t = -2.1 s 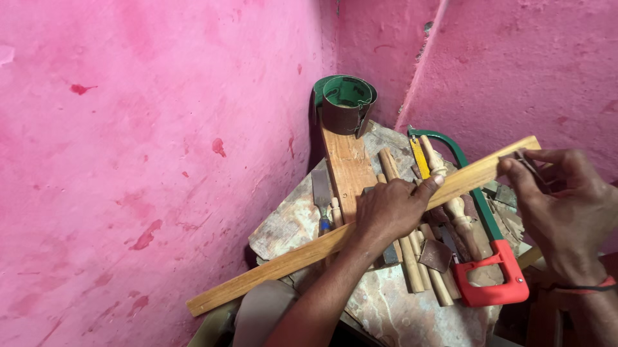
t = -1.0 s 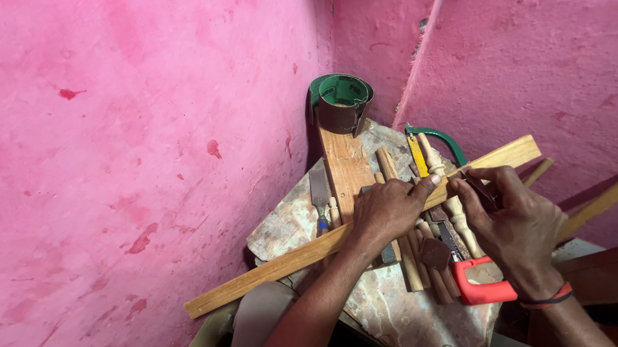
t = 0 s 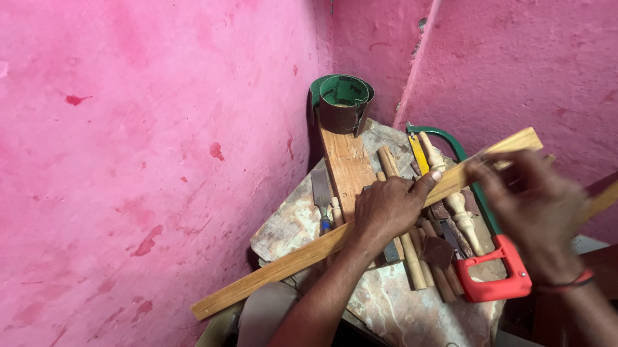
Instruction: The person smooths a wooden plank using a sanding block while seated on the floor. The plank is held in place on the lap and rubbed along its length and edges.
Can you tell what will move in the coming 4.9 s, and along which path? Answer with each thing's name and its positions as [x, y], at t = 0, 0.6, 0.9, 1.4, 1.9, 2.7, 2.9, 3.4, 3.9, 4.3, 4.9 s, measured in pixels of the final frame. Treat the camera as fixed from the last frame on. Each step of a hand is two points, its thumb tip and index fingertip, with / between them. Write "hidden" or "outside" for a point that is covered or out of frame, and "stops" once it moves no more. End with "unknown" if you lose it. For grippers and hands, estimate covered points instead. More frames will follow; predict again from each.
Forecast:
folded brown sandpaper piece: [492, 168] [526, 163] [486, 170] [506, 163] [507, 160] [500, 162] [451, 188] [455, 180] [488, 160] [478, 167] [481, 168]
left hand: [437, 177]/[414, 214] [437, 176]/[413, 207] [436, 176]/[414, 211] [436, 184]/[422, 191] [435, 185]/[420, 194] [422, 181]/[417, 196] stops
right hand: [479, 172]/[491, 163] [507, 159]/[530, 154] [472, 174]/[484, 167] [485, 163]/[504, 160] [481, 161]/[499, 160] [471, 164]/[490, 165] [450, 183]/[467, 177] [447, 184]/[462, 174] [475, 164]/[492, 160] [465, 169]/[483, 165] [468, 160]/[485, 158]

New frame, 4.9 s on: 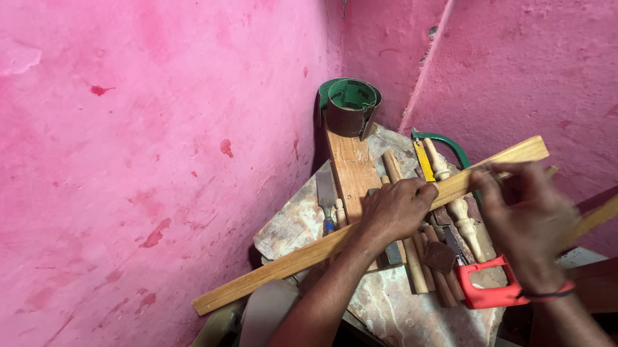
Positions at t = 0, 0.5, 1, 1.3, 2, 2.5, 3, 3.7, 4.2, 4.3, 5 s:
folded brown sandpaper piece: [492, 178] [465, 193] [464, 186] [487, 181] [509, 164] [534, 158] [522, 165] [471, 191] [468, 198] [495, 178] [465, 199]
left hand: [431, 189]/[427, 202] [432, 188]/[427, 204] [431, 185]/[427, 207] [431, 189]/[425, 203] [433, 185]/[426, 205] [431, 188]/[427, 198] [431, 188]/[425, 202] [432, 187]/[425, 200] [438, 197]/[423, 197] stops
right hand: [479, 170]/[496, 168] [459, 186]/[476, 180] [455, 195]/[473, 187] [472, 181]/[490, 183] [495, 161]/[511, 159] [509, 157]/[528, 159] [499, 161]/[520, 160] [462, 194]/[481, 185] [461, 200]/[477, 191] [486, 180]/[503, 178] [463, 198]/[479, 190]

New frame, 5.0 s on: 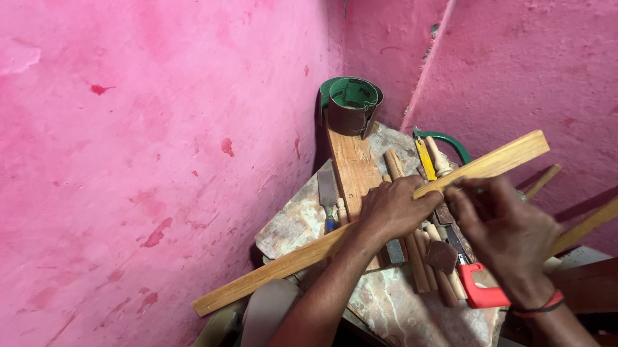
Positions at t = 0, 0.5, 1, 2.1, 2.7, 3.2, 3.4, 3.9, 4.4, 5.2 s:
folded brown sandpaper piece: [466, 194] [463, 190] [477, 186] [479, 189] [467, 192] [492, 177] [489, 186] [464, 201] [471, 188] [460, 198]
right hand: [465, 193]/[481, 184] [458, 195]/[475, 185] [466, 192]/[483, 184] [466, 190]/[485, 189] [459, 197]/[478, 191] [479, 183]/[496, 181] [475, 186]/[490, 183] [457, 196]/[472, 190] [465, 198]/[481, 186] [454, 195]/[469, 186]

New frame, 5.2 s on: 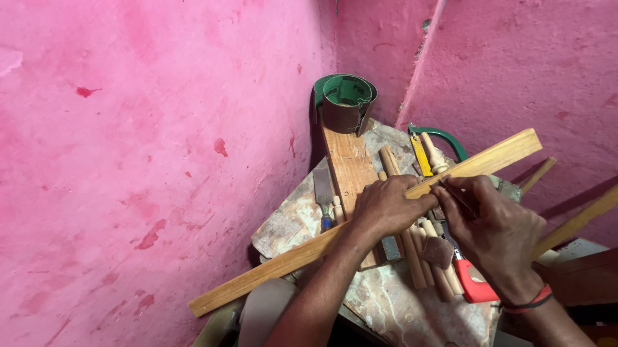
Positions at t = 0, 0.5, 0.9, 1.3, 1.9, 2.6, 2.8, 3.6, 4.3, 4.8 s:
folded brown sandpaper piece: [456, 195] [463, 192] [462, 192] [460, 196] [490, 174] [461, 197] [486, 177] [516, 158] [467, 191] [463, 186]
right hand: [450, 191]/[465, 182] [454, 196]/[472, 192] [459, 193]/[476, 189] [454, 196]/[469, 188] [474, 176]/[489, 176] [458, 194]/[474, 187] [472, 179]/[486, 178] [496, 158]/[513, 157] [459, 187]/[473, 180] [453, 191]/[467, 181]

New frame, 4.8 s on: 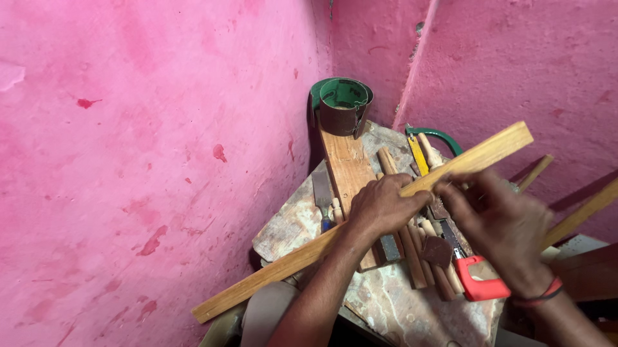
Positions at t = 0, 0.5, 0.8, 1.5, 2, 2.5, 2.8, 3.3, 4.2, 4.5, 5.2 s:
folded brown sandpaper piece: [458, 189] [487, 164] [455, 194] [526, 162] [520, 164] [511, 170] [540, 161] [512, 176] [491, 177] [517, 164] [553, 149]
left hand: [428, 198]/[414, 197] [429, 202]/[416, 192] [432, 203]/[416, 192] [433, 185]/[416, 204] [428, 185]/[414, 208] [430, 184]/[416, 204] [429, 182]/[415, 204] [429, 184]/[415, 205] [428, 179]/[417, 197] [428, 182]/[417, 200] [429, 184]/[415, 204]
right hand: [448, 194]/[462, 184] [474, 165]/[490, 164] [446, 191]/[464, 183] [503, 157]/[523, 156] [504, 166]/[522, 166] [496, 171]/[513, 172] [519, 154]/[536, 154] [503, 166]/[526, 164] [483, 179]/[501, 173] [497, 167]/[518, 166] [536, 145]/[551, 142]

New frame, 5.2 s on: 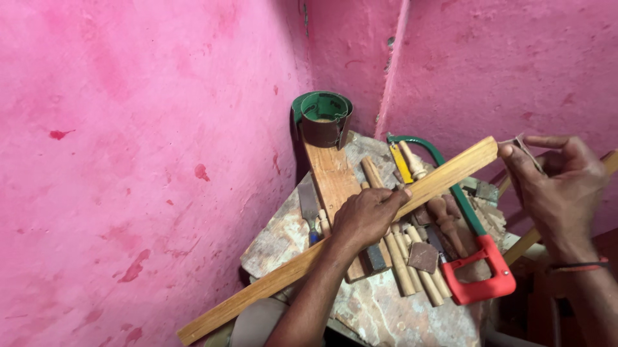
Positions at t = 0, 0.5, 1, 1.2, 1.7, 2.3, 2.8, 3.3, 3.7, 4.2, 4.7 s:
long wooden plank: [307, 262] [303, 266] [301, 270] [299, 275] [297, 273] [297, 274] [297, 277] [297, 279] [298, 280] [299, 278] [300, 273]
folded brown sandpaper piece: [523, 152] [495, 157] [484, 166] [467, 173] [461, 168] [454, 168] [451, 165] [460, 176] [461, 173] [465, 178] [462, 172]
left hand: [410, 192]/[399, 212] [413, 190]/[395, 225] [419, 191]/[397, 229] [424, 188]/[407, 213] [424, 183]/[399, 218] [427, 188]/[407, 217] [428, 188]/[402, 227] [431, 190]/[405, 226] [432, 188]/[406, 224] [430, 187]/[416, 205] [435, 190]/[418, 219]
right hand: [507, 150]/[521, 146] [493, 162]/[493, 150] [478, 170]/[481, 156] [465, 178]/[466, 162] [452, 181]/[465, 162] [441, 177]/[454, 156] [446, 176]/[458, 152] [449, 184]/[459, 155] stops

